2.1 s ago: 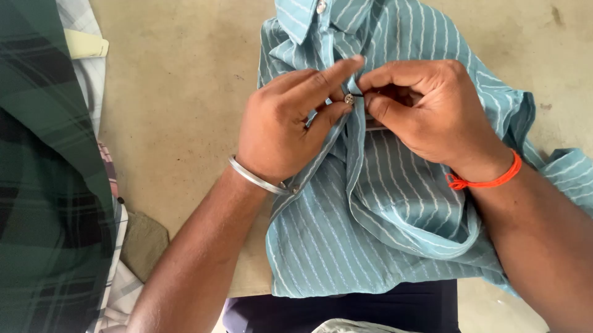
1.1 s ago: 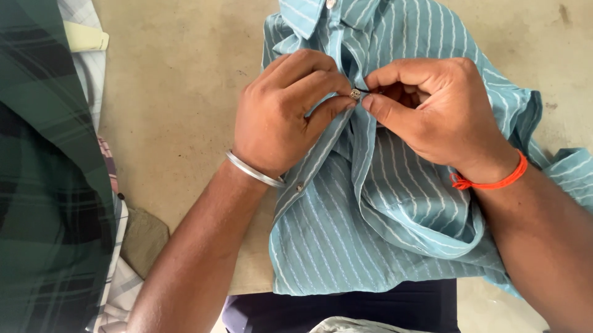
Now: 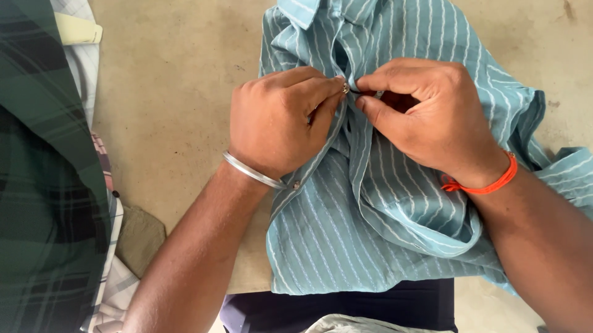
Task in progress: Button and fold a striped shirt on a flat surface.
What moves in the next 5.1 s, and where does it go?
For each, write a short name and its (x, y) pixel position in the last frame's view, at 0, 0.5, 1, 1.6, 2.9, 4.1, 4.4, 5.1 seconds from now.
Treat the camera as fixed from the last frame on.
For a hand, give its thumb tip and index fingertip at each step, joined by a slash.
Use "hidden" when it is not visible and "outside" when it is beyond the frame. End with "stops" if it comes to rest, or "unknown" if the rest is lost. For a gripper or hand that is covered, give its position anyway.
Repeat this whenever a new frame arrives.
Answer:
teal shirt with white stripes: (384, 161) (381, 162) (377, 164) (376, 165) (373, 163) (375, 165) (372, 165) (384, 152)
left hand: (337, 91)/(338, 90) (344, 99)/(345, 65) (347, 114)/(347, 87) (342, 115)/(341, 100) (333, 92)/(330, 81) (346, 104)/(349, 93) (333, 101)/(344, 89) (316, 72)/(305, 62)
right hand: (362, 102)/(359, 88) (360, 106)/(356, 94) (355, 107)/(354, 97) (352, 117)/(350, 110) (351, 97)/(360, 90) (369, 91)/(376, 98) (367, 100)/(371, 101) (347, 157)/(360, 149)

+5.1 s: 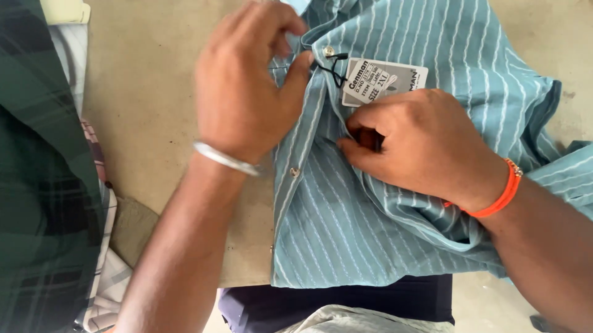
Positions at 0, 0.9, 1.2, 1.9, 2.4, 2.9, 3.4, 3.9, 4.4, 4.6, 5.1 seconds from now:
teal shirt with white stripes: (385, 143) (373, 141) (381, 139) (379, 145) (386, 147) (384, 141) (375, 146) (375, 149) (370, 145) (367, 144) (363, 143)
left hand: (306, 56)/(293, 45) (323, 124)/(293, 132) (321, 168)/(299, 162) (334, 162)/(287, 166) (331, 149)/(303, 135) (333, 142)/(332, 132) (321, 152)/(319, 148) (323, 152)/(309, 149) (321, 152)/(314, 149) (322, 152)/(314, 154) (332, 149)/(317, 157)
right hand: (345, 148)/(360, 138) (375, 153)/(368, 96) (367, 158)/(376, 151) (374, 127)/(381, 127) (410, 138)/(419, 139) (376, 137)/(382, 136) (351, 178)/(374, 166) (349, 175)/(370, 169) (344, 157)/(362, 165) (348, 158)/(369, 166) (347, 158)/(359, 171)

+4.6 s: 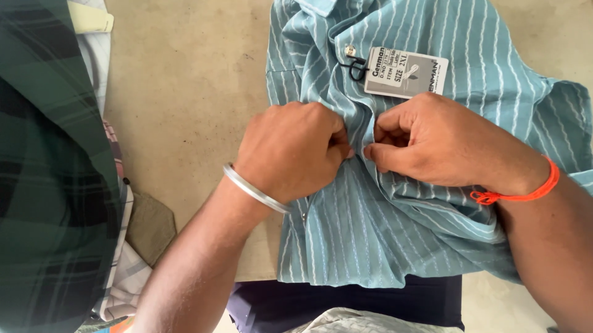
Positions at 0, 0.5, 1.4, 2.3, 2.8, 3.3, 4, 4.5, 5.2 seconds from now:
left hand: (341, 150)/(332, 152) (352, 147)/(335, 154) (355, 132)/(357, 135) (365, 127)/(363, 120) (369, 132)/(372, 122) (375, 131)/(372, 125) (381, 125)/(399, 96) (370, 126)/(388, 107) (364, 134)/(371, 129)
right hand: (365, 157)/(386, 166) (365, 157)/(376, 170) (374, 147)/(384, 146) (380, 143)/(391, 128) (396, 138)/(398, 126) (399, 142)/(404, 124) (405, 118)/(415, 107) (405, 116)/(415, 110) (407, 117)/(424, 110)

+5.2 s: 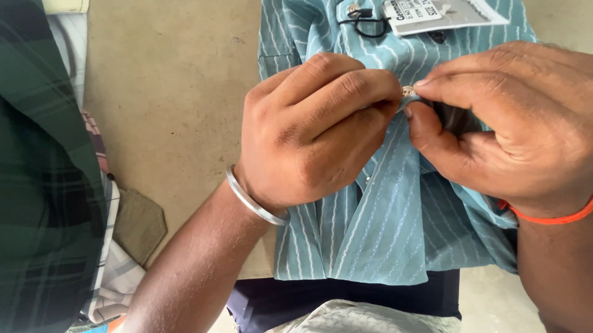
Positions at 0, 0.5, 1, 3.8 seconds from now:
teal shirt with white stripes: (394, 134) (393, 139) (403, 141) (402, 123)
left hand: (368, 118)/(377, 112) (375, 120)/(365, 130) (371, 136)/(377, 144) (331, 70)/(337, 46)
right hand: (412, 99)/(433, 91) (407, 108)/(438, 111) (424, 114)/(420, 94) (482, 290)/(501, 224)

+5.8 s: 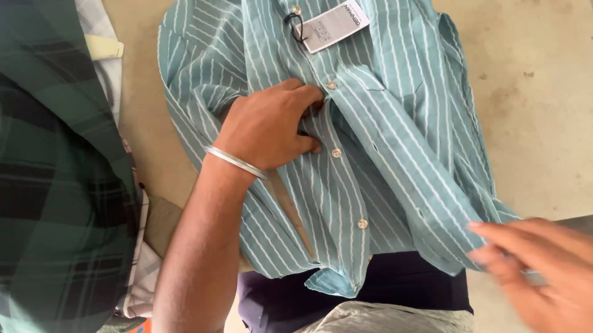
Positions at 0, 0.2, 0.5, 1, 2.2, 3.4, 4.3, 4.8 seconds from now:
teal shirt with white stripes: (343, 125) (342, 128) (338, 125) (329, 130) stops
left hand: (315, 147)/(316, 104) (329, 157)/(311, 135) (337, 154)/(307, 155) (333, 158)/(310, 162) (328, 159)/(325, 155) (337, 158)/(326, 167) (328, 150)/(325, 164) (333, 149)/(326, 164)

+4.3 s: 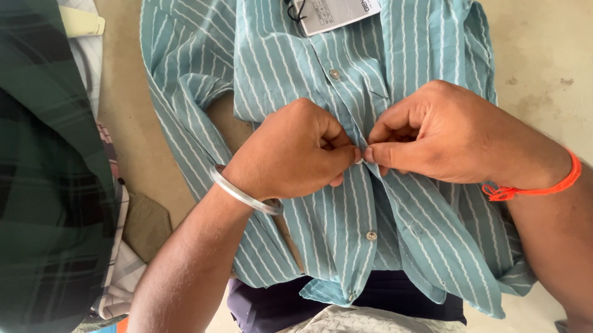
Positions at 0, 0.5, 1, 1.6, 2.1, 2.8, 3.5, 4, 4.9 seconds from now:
teal shirt with white stripes: (349, 128) (352, 129) (356, 125) (355, 122) (365, 121) (361, 119) (362, 118) (361, 123) (364, 127)
left hand: (351, 153)/(346, 168) (356, 152)/(347, 168) (349, 150)/(351, 167) (346, 151)/(347, 154) (358, 141)/(359, 149) (362, 140)/(355, 149) (365, 134)/(355, 148) (365, 120)/(359, 129) (368, 125)/(356, 143)
right hand: (367, 156)/(383, 166) (378, 158)/(369, 161) (373, 161)/(378, 156) (380, 157)/(377, 152) (380, 155)/(385, 149) (374, 152)/(381, 141) (379, 140)/(385, 136) (377, 141)/(383, 119) (384, 123)/(380, 109)

